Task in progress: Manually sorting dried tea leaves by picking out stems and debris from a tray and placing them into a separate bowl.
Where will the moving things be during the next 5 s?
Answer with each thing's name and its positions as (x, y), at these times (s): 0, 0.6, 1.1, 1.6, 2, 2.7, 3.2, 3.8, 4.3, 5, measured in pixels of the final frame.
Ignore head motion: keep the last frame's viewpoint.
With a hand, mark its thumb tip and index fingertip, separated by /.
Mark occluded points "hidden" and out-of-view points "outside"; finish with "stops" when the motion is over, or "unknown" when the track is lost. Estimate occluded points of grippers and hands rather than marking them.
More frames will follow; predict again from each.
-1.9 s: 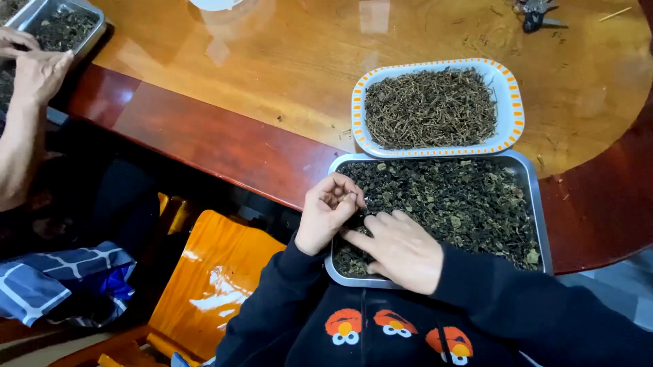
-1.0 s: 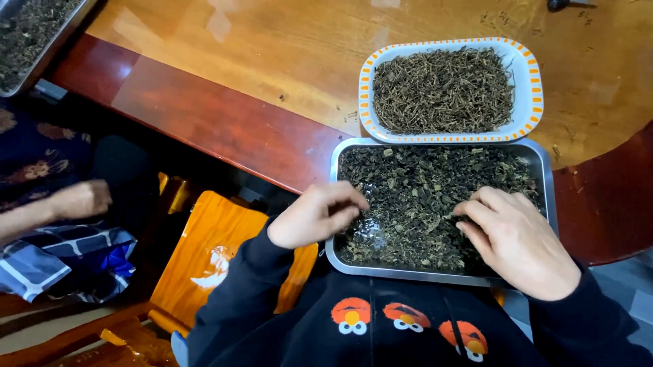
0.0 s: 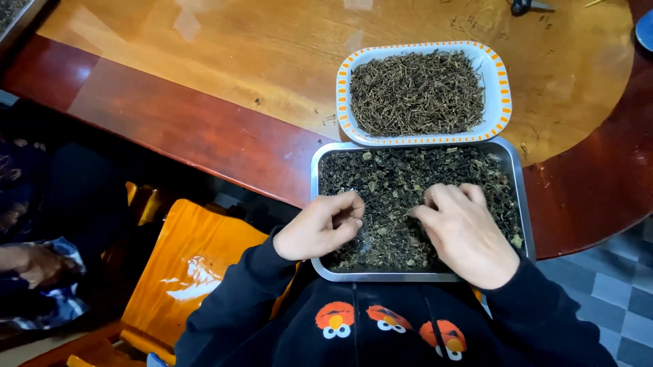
left hand: (359, 222)/(361, 222) (365, 211)/(359, 229) (371, 226)/(374, 224) (347, 197)/(358, 215) (344, 199)/(352, 203) (368, 230)/(374, 222) (377, 228)/(373, 227) (379, 225)/(367, 222) (372, 219)/(377, 216) (361, 201)/(377, 202)
right hand: (428, 222)/(420, 222) (415, 223)/(414, 220) (441, 200)/(432, 193) (393, 216)/(398, 215) (418, 216)/(420, 216) (441, 210)/(427, 204) (420, 232)/(420, 229) (422, 224)/(425, 232) (429, 228)/(412, 231) (441, 185)/(430, 151)

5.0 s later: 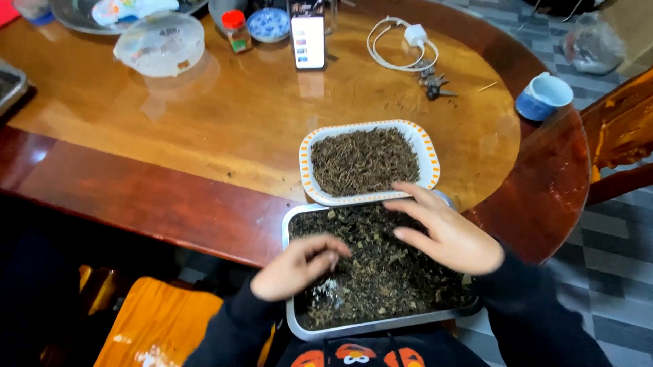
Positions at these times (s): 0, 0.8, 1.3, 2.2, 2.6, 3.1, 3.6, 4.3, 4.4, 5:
left hand: (333, 256)/(348, 255) (382, 275)/(403, 255) (358, 280)/(361, 278) (338, 274)/(344, 271) (345, 291)/(360, 278) (350, 294)/(358, 282) (356, 294)/(366, 283) (361, 320)/(384, 274) (360, 314)/(390, 275) (351, 272)/(363, 265)
right hand: (398, 234)/(385, 207) (451, 269)/(437, 241) (466, 253)/(462, 241) (417, 264)/(412, 256) (402, 253)/(395, 249) (365, 245)/(363, 245) (381, 247)/(379, 252) (436, 251)/(430, 246) (436, 251)/(429, 240) (412, 284)/(405, 262)

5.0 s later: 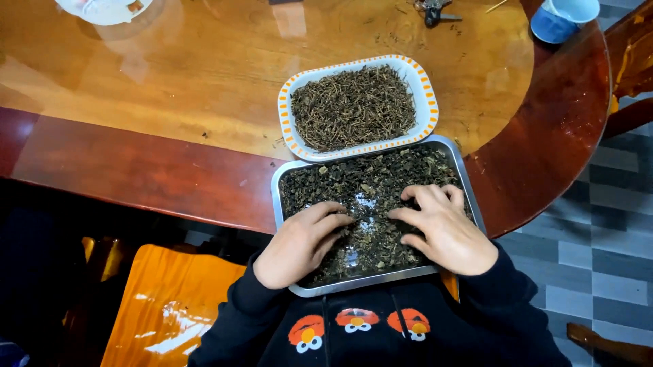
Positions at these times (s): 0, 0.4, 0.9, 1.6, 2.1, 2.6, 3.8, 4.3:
left hand: (337, 232)/(349, 224) (323, 220)/(339, 212) (322, 224)/(335, 217) (355, 231)/(343, 240) (356, 229)/(351, 235) (347, 235)/(348, 232) (330, 235)/(332, 233) (325, 230)/(325, 230)
right hand: (404, 239)/(397, 217) (407, 207)/(404, 202) (370, 237)/(368, 237) (423, 218)/(419, 213) (407, 231)/(403, 229) (372, 225)/(368, 220) (372, 191)/(372, 194) (359, 192)/(363, 191)

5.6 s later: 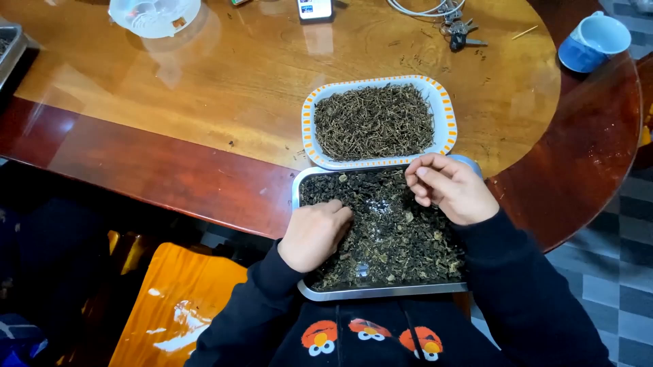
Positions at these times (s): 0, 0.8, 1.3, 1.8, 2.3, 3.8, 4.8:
small pinch of tea stems: (414, 175) (400, 184) (391, 190) (398, 189) hidden (407, 167) (415, 161)
left hand: (347, 219)/(344, 224) (349, 221)/(349, 219) (372, 246)/(363, 243) (373, 237)/(361, 235) (370, 225)/(360, 222) (376, 196)/(377, 197) (370, 178)/(385, 168)
right hand: (419, 173)/(408, 172) (385, 217)/(389, 216) (396, 191)/(390, 184) (403, 189)/(392, 185) (388, 212)/(389, 211) (412, 168)/(404, 158) (431, 148)/(413, 148)

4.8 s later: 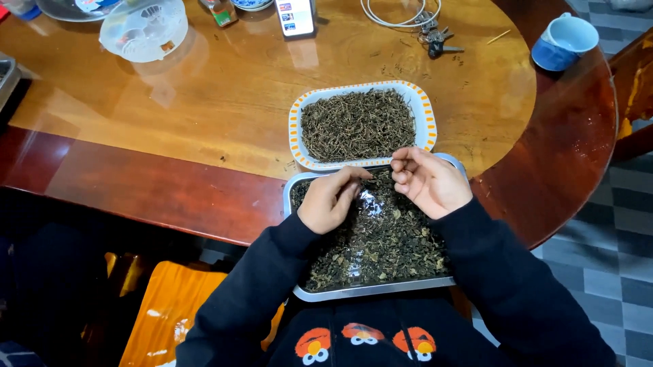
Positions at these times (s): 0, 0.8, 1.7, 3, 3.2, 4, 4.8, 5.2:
small pinch of tea stems: (398, 165) (382, 190) hidden (383, 223) (391, 188) (388, 187) hidden hidden
left hand: (355, 184)/(369, 174) (360, 194)/(358, 198) (345, 174)/(348, 178) (354, 179)/(358, 177) (364, 196)/(367, 192) (377, 207)/(376, 184) (353, 183)/(358, 176) (371, 215)/(352, 217)
right hand: (412, 152)/(394, 153) (383, 189)/(378, 185) (390, 202)/(390, 201) (385, 222)/(381, 219) (392, 187)/(389, 189) (396, 183)/(387, 185) (391, 196)/(393, 198) (416, 167)/(417, 166)

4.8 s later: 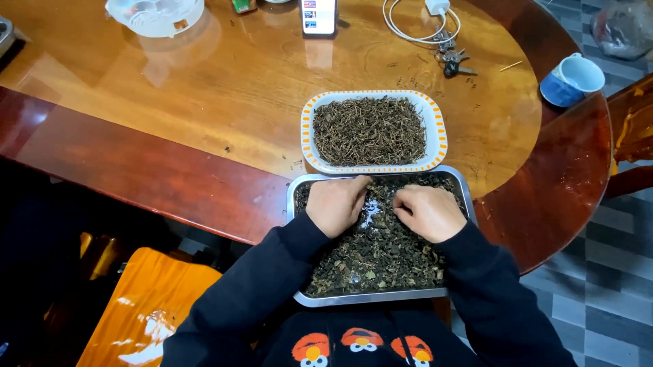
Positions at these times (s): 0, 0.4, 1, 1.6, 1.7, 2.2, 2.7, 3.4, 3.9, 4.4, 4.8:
small pinch of tea stems: hidden hidden hidden (406, 203) (416, 195) (433, 172) hidden hidden hidden hidden hidden
left hand: (363, 190)/(368, 183) (378, 225)/(358, 224) (375, 203)/(354, 213) (381, 219)/(378, 207) (380, 216)/(376, 207) (359, 187)/(359, 186) (367, 196)/(366, 195) stops
right hand: (398, 207)/(399, 209) (425, 182)/(426, 180) (411, 218)/(412, 217) (408, 201)/(406, 203) (418, 193)/(414, 193) (439, 178)/(436, 164) (421, 139)/(422, 113) (415, 210)/(422, 208) (418, 205)/(421, 206) (425, 155)/(421, 142) (409, 211)/(410, 204)

